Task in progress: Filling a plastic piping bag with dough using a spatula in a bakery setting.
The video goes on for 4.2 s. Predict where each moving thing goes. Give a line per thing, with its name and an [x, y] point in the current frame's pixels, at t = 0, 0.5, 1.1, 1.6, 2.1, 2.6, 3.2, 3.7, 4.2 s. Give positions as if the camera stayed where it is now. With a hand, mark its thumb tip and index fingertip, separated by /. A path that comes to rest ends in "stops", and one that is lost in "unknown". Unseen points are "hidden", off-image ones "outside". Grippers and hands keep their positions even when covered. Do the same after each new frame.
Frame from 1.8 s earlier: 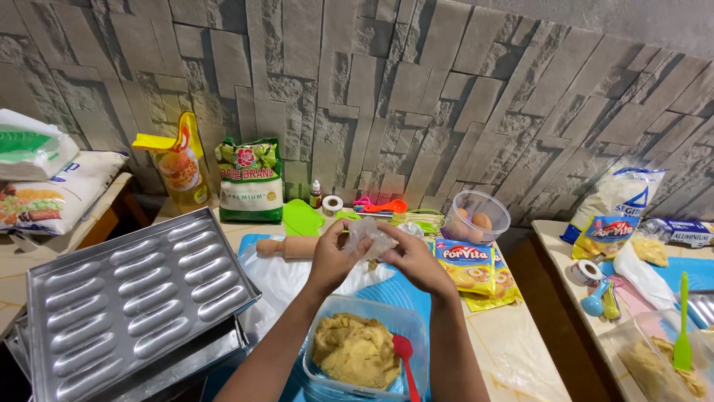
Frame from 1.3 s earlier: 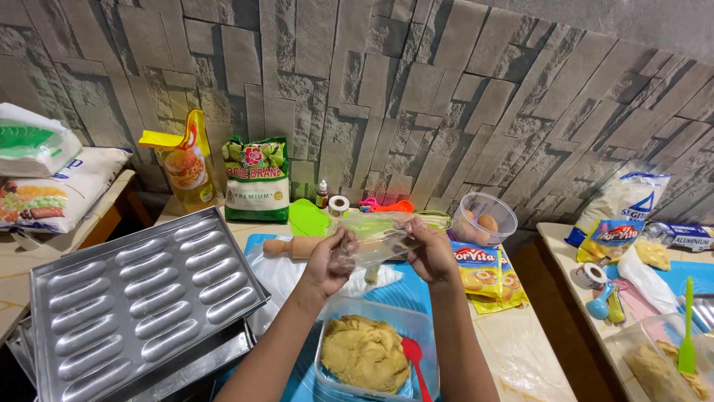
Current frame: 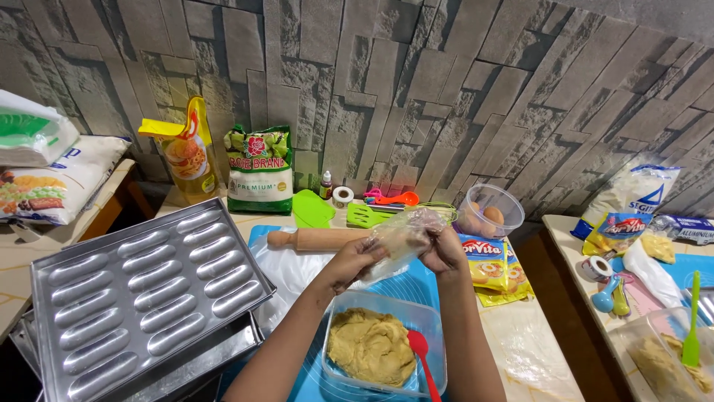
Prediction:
left hand: [387, 251]/[384, 251] [364, 225]/[368, 230] [386, 243]/[375, 251] [372, 225]/[376, 234] [385, 235]/[399, 251] [365, 223]/[387, 234] [389, 229]/[400, 252] [371, 229]/[393, 234] [366, 243]/[379, 222]
right hand: [422, 223]/[415, 216] [390, 259]/[389, 243] [412, 223]/[409, 226] [395, 234]/[397, 238] [406, 222]/[399, 225] [398, 224]/[392, 228] [412, 230]/[405, 233] [405, 226]/[399, 232] [418, 211]/[398, 214]

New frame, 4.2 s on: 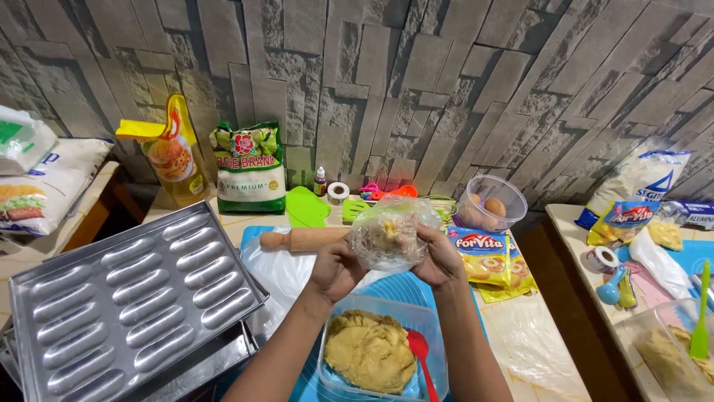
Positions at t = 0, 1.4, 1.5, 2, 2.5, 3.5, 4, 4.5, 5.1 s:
clear plastic piping bag: [390, 234] [351, 231] [350, 235] [342, 241] [352, 240] [316, 295] [320, 310] [320, 315] [322, 316]
red silicone spatula: [424, 362] [424, 362] [424, 362] [424, 362] [424, 362] [427, 344] [419, 329] [387, 351] [366, 356]
left hand: [358, 246]/[371, 224] [346, 241]/[351, 219] [342, 243]/[348, 221] [311, 262]/[322, 243] [319, 228]/[335, 212] [337, 303]/[320, 268] [298, 314]/[307, 283] [294, 317]/[305, 288] [310, 305]/[314, 286]
right hand: [413, 210]/[392, 214] [368, 274]/[361, 280] [363, 280]/[354, 288] [366, 290]/[362, 272] [363, 285]/[371, 288] outside/[427, 355] [465, 347]/[429, 331] [428, 362]/[397, 352] [394, 375]/[372, 374]

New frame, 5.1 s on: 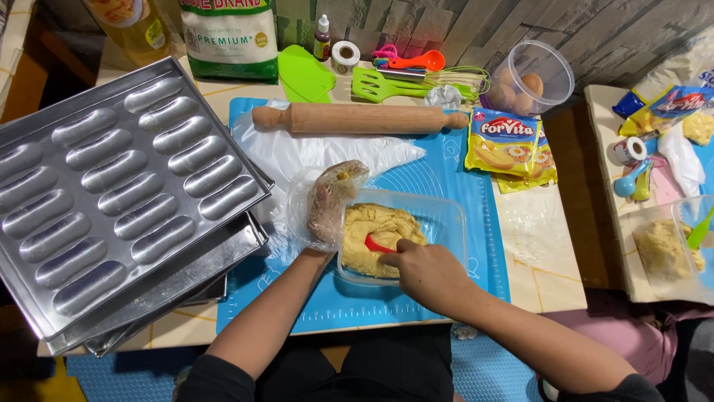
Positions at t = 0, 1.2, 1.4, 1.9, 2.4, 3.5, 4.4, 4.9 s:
clear plastic piping bag: [328, 203] [332, 195] [332, 192] [338, 196] [318, 188] [322, 202] [315, 198] [315, 198]
red silicone spatula: [383, 248] [390, 253] [395, 246] [409, 250] [423, 258] [384, 243] [384, 247] [379, 251]
left hand: [314, 192]/[320, 173] [314, 227]/[313, 195] [317, 222]/[317, 188] [304, 210]/[305, 176] [295, 198]/[303, 172] [311, 221]/[300, 185] [338, 222]/[304, 207] [351, 208]/[327, 204]
right hand: [410, 266]/[387, 264] [397, 246]/[385, 255] [399, 241]/[387, 245] [418, 244]/[404, 236] [446, 262]/[435, 253] [393, 241]/[386, 233] [392, 247]/[380, 238] [389, 250]/[375, 254]

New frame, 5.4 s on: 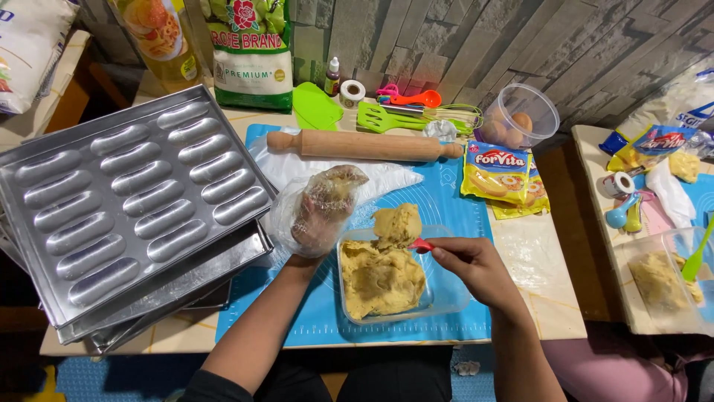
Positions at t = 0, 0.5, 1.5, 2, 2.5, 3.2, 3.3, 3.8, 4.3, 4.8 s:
clear plastic piping bag: [319, 209] [324, 207] [331, 213] [341, 216] [333, 190] [341, 185] [343, 186] [323, 181] [335, 179] [373, 164]
red silicone spatula: [423, 246] [413, 203] [409, 212] [385, 222] [437, 192] [371, 192] [371, 193] [395, 187] [395, 141] [436, 124]
lump of yellow dough: [397, 224] [391, 174] [380, 196] [364, 216] [349, 197] [351, 195] [352, 191] [335, 187] [345, 190] [383, 176]
left hand: [352, 202]/[350, 198] [348, 219]/[340, 177] [360, 230]/[361, 185] [357, 244]/[363, 186] [341, 202]/[335, 192] [340, 207]/[343, 200] [352, 202]/[348, 197] [332, 182]/[332, 177] [324, 173]/[326, 171] [350, 148]/[359, 142]
right hand: [430, 251]/[418, 237] [421, 212]/[414, 199] [430, 219]/[412, 207] [416, 224]/[413, 233] [388, 200]/[389, 218] [399, 191]/[397, 197] [398, 192]/[393, 200] [439, 205]/[430, 203] [381, 176]/[385, 165] [410, 149]/[412, 155]

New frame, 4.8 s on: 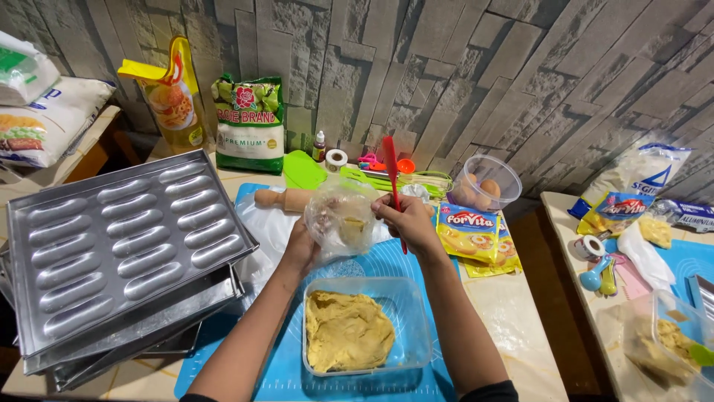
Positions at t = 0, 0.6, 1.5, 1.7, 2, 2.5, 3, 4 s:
clear plastic piping bag: [340, 218] [343, 219] [333, 203] [326, 215] [312, 220] [328, 230] [334, 237] [331, 237]
red silicone spatula: [394, 184] [396, 182] [328, 219] [299, 264] [362, 221] [363, 225] [357, 241] [345, 232]
lump of yellow dough: [351, 230] [355, 233] [335, 232] [333, 222] [317, 230] [324, 245] hidden hidden
left hand: [322, 204]/[330, 199] [355, 267]/[356, 237] [344, 245]/[340, 226] [343, 246]/[339, 227] [339, 249]/[332, 230] [345, 257]/[334, 234] [339, 254]/[333, 231] [328, 235]/[332, 227]
right hand: [371, 205]/[374, 211] [373, 204]/[371, 209] [335, 226]/[331, 219] [324, 264]/[309, 251] [366, 234]/[362, 207] [385, 231]/[373, 229] [392, 240]/[395, 247] [372, 229]/[357, 230]

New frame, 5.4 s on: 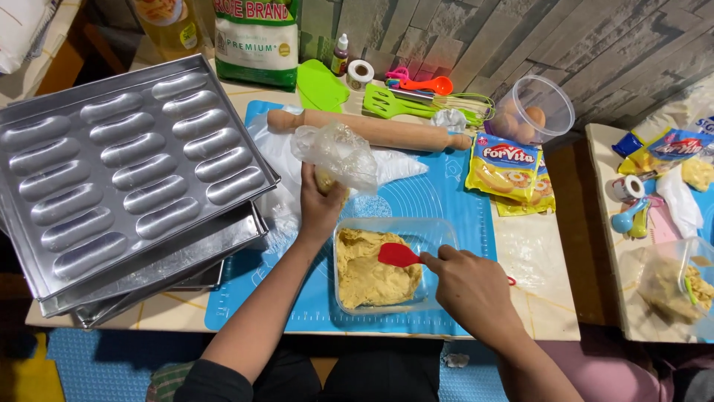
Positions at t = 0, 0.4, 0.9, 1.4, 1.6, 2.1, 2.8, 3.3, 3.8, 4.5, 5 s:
clear plastic piping bag: [335, 159] [346, 165] [345, 165] [340, 166] [338, 165] [344, 168] [344, 171] [351, 170] [355, 168] [355, 167] [341, 165]
red silicone spatula: [415, 259] [383, 258] [377, 263] [396, 245] [377, 240] [374, 256] [370, 255] [389, 262] [371, 276] [374, 266] [377, 265]
lump of yellow dough: [326, 179] [337, 188] [337, 187] [342, 204] [341, 203] [344, 205] [344, 207] [343, 196] [344, 192] [349, 198] [344, 206]
left hand: [342, 179]/[329, 169] [359, 193]/[333, 161] [363, 197]/[335, 159] [338, 180]/[322, 153] [329, 178]/[317, 152] [342, 188]/[327, 154] [338, 186]/[323, 153] [360, 202]/[346, 168] [364, 204]/[348, 169] [350, 193]/[340, 165] [329, 179]/[332, 153]
right hand: [456, 274]/[426, 256] [414, 266]/[400, 268] [397, 265]/[385, 271] [435, 262]/[404, 247] [413, 253]/[383, 241] [402, 260]/[389, 264] [391, 257]/[381, 258] [425, 272]/[409, 273] [387, 278]/[378, 284] [373, 271]/[374, 264] [381, 269]/[382, 265]

